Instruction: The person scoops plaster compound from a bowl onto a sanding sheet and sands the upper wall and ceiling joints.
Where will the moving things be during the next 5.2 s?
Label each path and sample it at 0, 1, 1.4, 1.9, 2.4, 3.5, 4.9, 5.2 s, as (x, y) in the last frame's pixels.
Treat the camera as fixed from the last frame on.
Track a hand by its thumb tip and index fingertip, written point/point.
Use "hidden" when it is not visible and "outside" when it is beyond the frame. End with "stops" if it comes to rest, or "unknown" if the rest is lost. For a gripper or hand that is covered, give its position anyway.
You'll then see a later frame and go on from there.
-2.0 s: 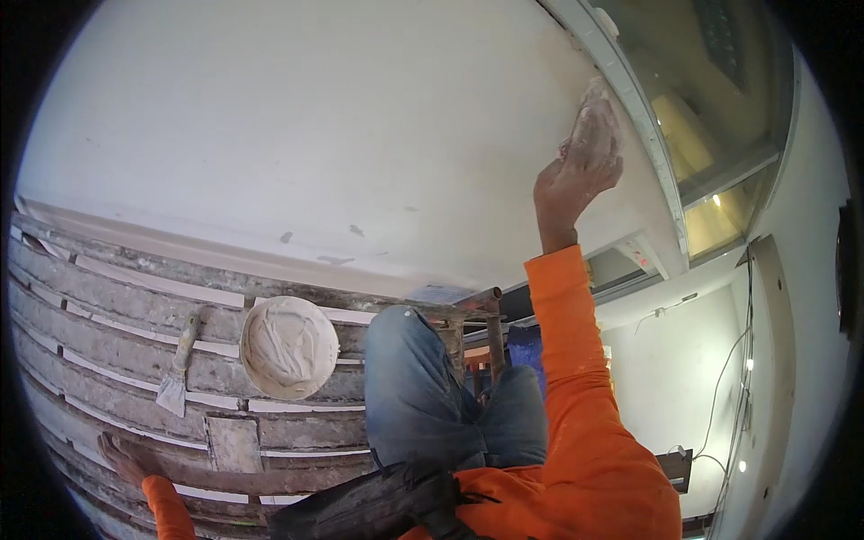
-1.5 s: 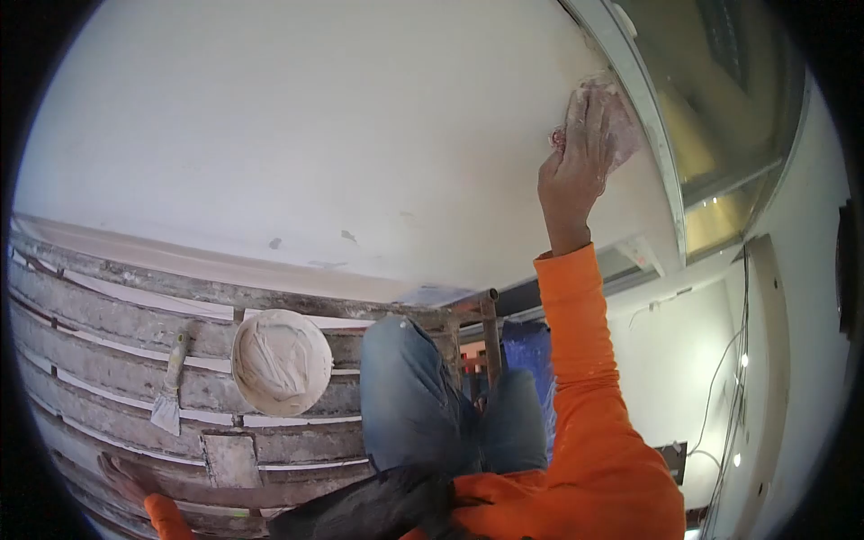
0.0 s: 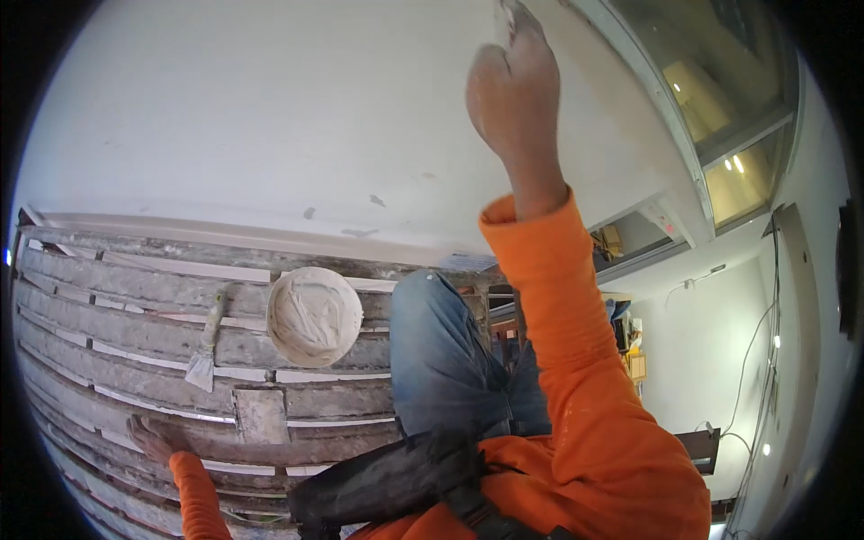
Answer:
red plastic plaster spreader: (504, 22) (451, 265) (341, 370) (237, 494) (246, 431) (255, 390) (334, 396) (331, 420)
square metal scraper blade: (261, 416) (261, 416) (261, 416) (294, 393) (341, 360) (318, 391) (389, 285) (335, 295)
white bowl of plaster: (313, 316) (313, 316) (313, 316) (313, 316) (313, 316) (313, 316) (329, 326) (327, 320)
left hand: (142, 417)/(130, 415) (170, 412)/(162, 408) (366, 406)/(352, 384) (268, 503)/(258, 494) (241, 459)/(232, 440) (225, 393)/(232, 385) (305, 357)/(303, 348) (309, 349)/(297, 336)
right hand: (507, 48)/(513, 11) (478, 268)/(470, 254) (379, 367)/(368, 357) (262, 422)/(241, 417) (345, 344)/(332, 343) (340, 392)/(317, 390) (408, 274)/(396, 266) (352, 296)/(354, 289)

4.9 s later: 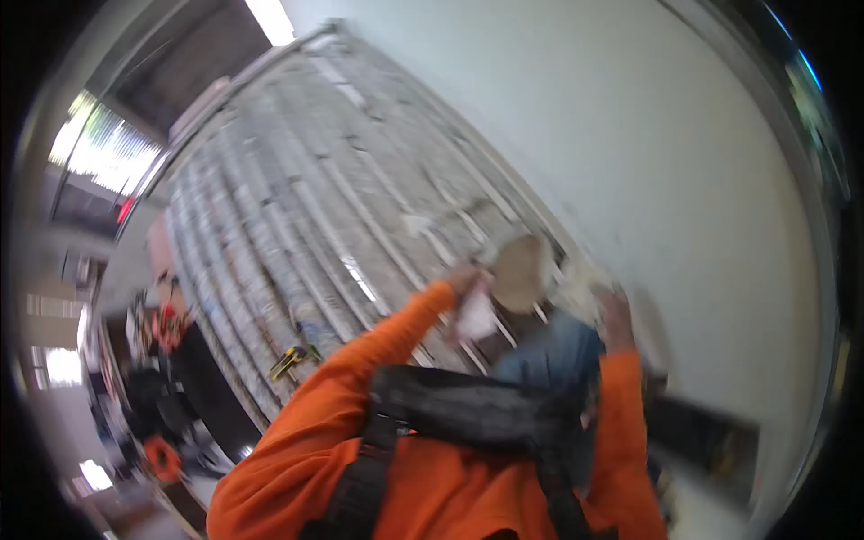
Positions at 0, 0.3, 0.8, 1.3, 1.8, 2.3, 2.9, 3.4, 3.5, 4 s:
red plastic plaster spreader: (477, 310) (464, 313) (470, 301) (462, 292) (460, 288) (460, 284) (416, 251) (399, 246) (400, 278) (390, 200)
square metal scraper blade: (578, 288) (547, 260) (538, 253) (543, 239) (519, 259) (518, 260) (555, 269) (559, 287) (563, 295) (582, 287)
white bowl of plaster: (521, 271) (526, 264) (537, 261) (530, 263) (525, 261) (519, 266) (464, 194) (392, 157) stops
left hand: (490, 272)/(492, 268) (502, 266)/(500, 255) (519, 263)/(522, 233) (513, 257)/(511, 231) (513, 256)/(512, 226) (513, 254)/(511, 228) (432, 195)/(437, 197) (369, 208)/(394, 213) (389, 251)/(413, 263) (350, 210)/(354, 203)
right hand: (595, 288)/(593, 279) (553, 266)/(557, 266) (541, 261)/(542, 265) (545, 246)/(543, 245) (526, 265)/(523, 264) (524, 261)/(516, 256) (567, 272)/(560, 266) (574, 294)/(570, 288) (578, 296)/(571, 288) (601, 287)/(595, 270)

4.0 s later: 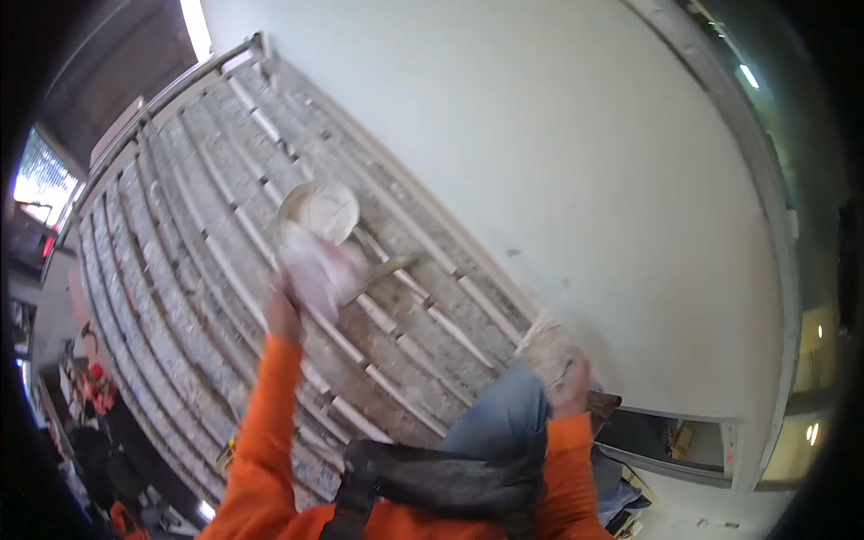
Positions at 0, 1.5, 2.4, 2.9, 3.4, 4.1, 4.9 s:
red plastic plaster spreader: (321, 270) (216, 233) (275, 114) (516, 218) (522, 203) (525, 267) (463, 255)
square metal scraper blade: (547, 350) (391, 60) (510, 228) hidden hidden (417, 178) (443, 191)
left hand: (277, 287)/(280, 276) (210, 247)/(204, 229) (272, 163)/(281, 151) (474, 256)/(493, 253) (471, 239)/(487, 238) (393, 167)/(413, 164) (443, 195)/(457, 179)
right hand: (569, 350)/(560, 332) (399, 52)/(397, 57) (508, 249)/(529, 239) (506, 264)/(515, 245) (532, 269)/(534, 260) (545, 279)/(556, 254) (460, 267)/(473, 255)

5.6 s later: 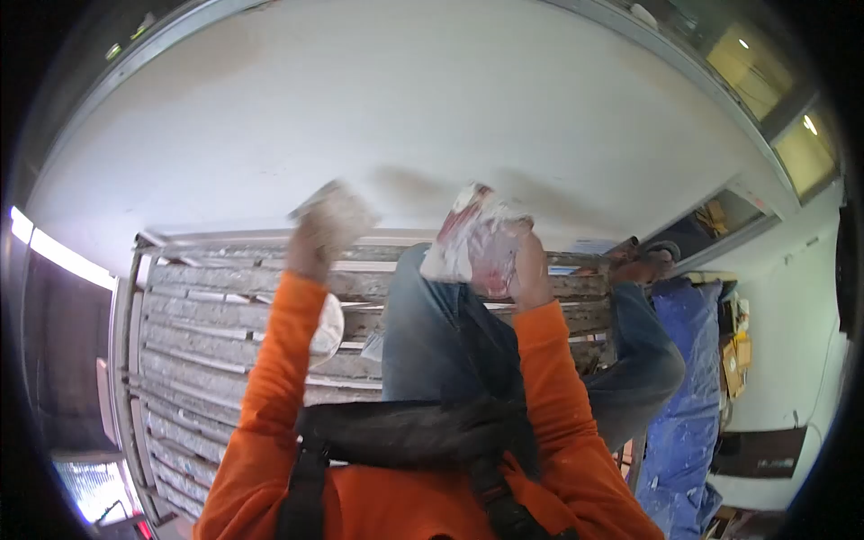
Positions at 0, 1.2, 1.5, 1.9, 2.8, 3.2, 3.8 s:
red plastic plaster spreader: (475, 243) (579, 50) (587, 82) (611, 100) (615, 82) (620, 79) (599, 88)
square metal scraper blade: (336, 216) (209, 369) (210, 367) (208, 369) (208, 360) stops
left hand: (339, 224)/(345, 217) (210, 366)/(209, 367) stops
right hand: (511, 227)/(495, 226) (559, 62)/(588, 42) (585, 93)/(589, 62) (610, 116)/(602, 80) (618, 97)/(618, 60) (612, 95)/(610, 56) (595, 114)/(587, 79)

